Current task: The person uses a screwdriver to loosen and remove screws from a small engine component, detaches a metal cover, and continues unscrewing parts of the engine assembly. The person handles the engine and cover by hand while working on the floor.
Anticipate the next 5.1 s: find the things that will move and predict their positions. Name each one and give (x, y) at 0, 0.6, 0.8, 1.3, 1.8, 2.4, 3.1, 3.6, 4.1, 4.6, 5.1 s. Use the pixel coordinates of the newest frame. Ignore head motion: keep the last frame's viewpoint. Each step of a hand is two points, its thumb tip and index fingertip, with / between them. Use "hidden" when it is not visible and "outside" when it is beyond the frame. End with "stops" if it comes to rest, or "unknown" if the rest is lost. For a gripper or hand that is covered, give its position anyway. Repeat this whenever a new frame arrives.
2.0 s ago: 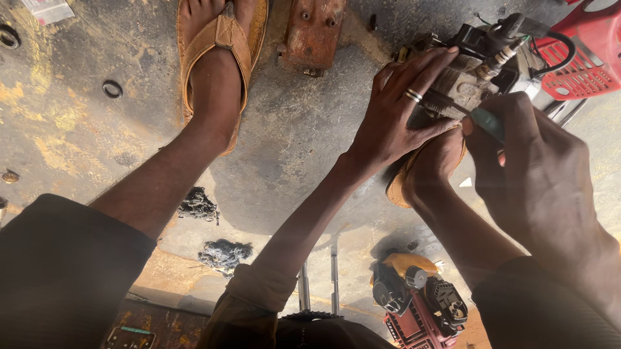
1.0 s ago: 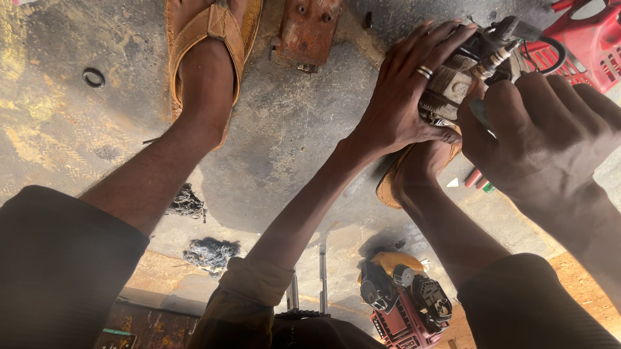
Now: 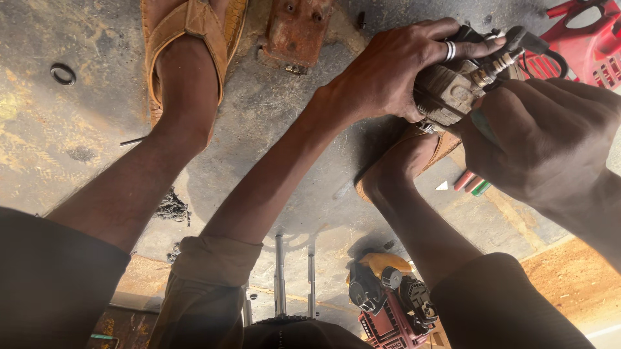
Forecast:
teal T-handle screwdriver: (478, 121) (495, 125) (501, 126) (510, 123) (480, 128) (502, 119) (510, 136) (494, 124) (469, 131) stops
small engine with spark plug: (461, 84) (465, 82) (468, 84) (468, 84) (467, 82) (461, 87) (464, 88) (497, 75) stops
left hand: (431, 122)/(491, 47) (416, 121)/(499, 64) (409, 120)/(505, 54) (414, 123)/(497, 50) (407, 117)/(489, 50) (408, 118)/(482, 49) (411, 119)/(487, 50) (434, 130)/(487, 73) (440, 121)/(446, 103) (441, 127)/(466, 126) (445, 119)/(462, 114)
right hand: (460, 113)/(508, 129) (468, 134)/(455, 128) (488, 132)/(474, 106) (484, 142)/(537, 79) (463, 175)/(481, 116) (489, 151)/(508, 94) (486, 157)/(512, 97) (466, 154)/(481, 144) (581, 156)/(555, 129) (554, 146)/(575, 109) (554, 150)/(574, 122)

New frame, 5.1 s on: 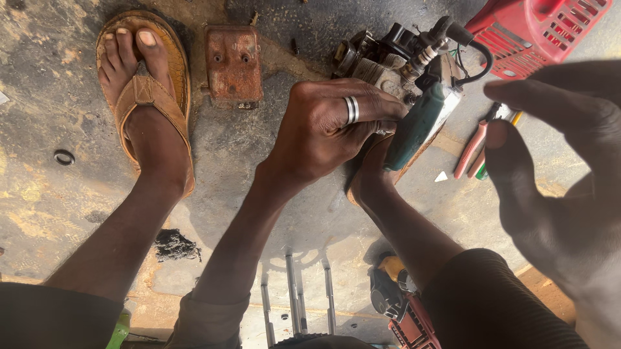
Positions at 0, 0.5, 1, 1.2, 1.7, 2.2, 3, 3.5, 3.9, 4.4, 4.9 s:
teal T-handle screwdriver: (414, 126) (406, 118) (410, 118) (407, 119) (409, 121) (406, 126) (404, 135) (392, 129) (398, 128) (397, 129) (389, 136)
left hand: (389, 118)/(399, 111) (400, 118)/(395, 98) (387, 121)/(401, 108) (390, 120)/(399, 105) (395, 119)/(403, 99) (383, 114)/(399, 107) (381, 109)/(387, 110) (369, 116)/(401, 114) (390, 115)/(381, 106) (379, 116)/(386, 110) (370, 115)/(389, 113)
right hand: (487, 130)/(496, 98) (432, 154)/(440, 103) (435, 152)/(430, 105) (422, 167)/(429, 101) (422, 117)/(431, 96) (477, 89)/(487, 67) (458, 95)/(475, 66) (441, 103)/(457, 75) (451, 103)/(462, 72) (450, 101)/(460, 71) (455, 102)/(467, 73)

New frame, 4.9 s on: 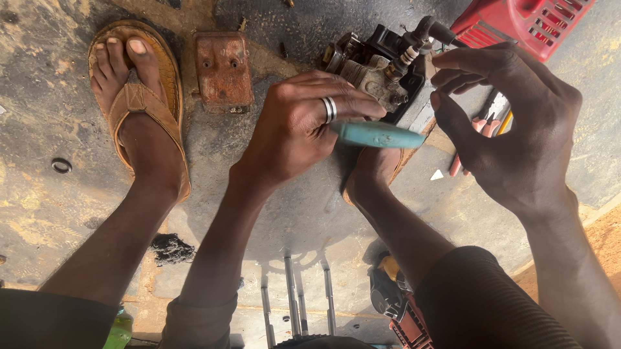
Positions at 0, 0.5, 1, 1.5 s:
teal T-handle screwdriver: (378, 135) (383, 132) (405, 128) (389, 125)
left hand: (359, 115)/(377, 113) (366, 121)/(380, 109) (376, 114)/(369, 85) (350, 91)/(349, 73)
right hand: (440, 99)/(449, 71) (441, 98)/(453, 71) (392, 158)/(391, 115) (402, 130)/(398, 105)

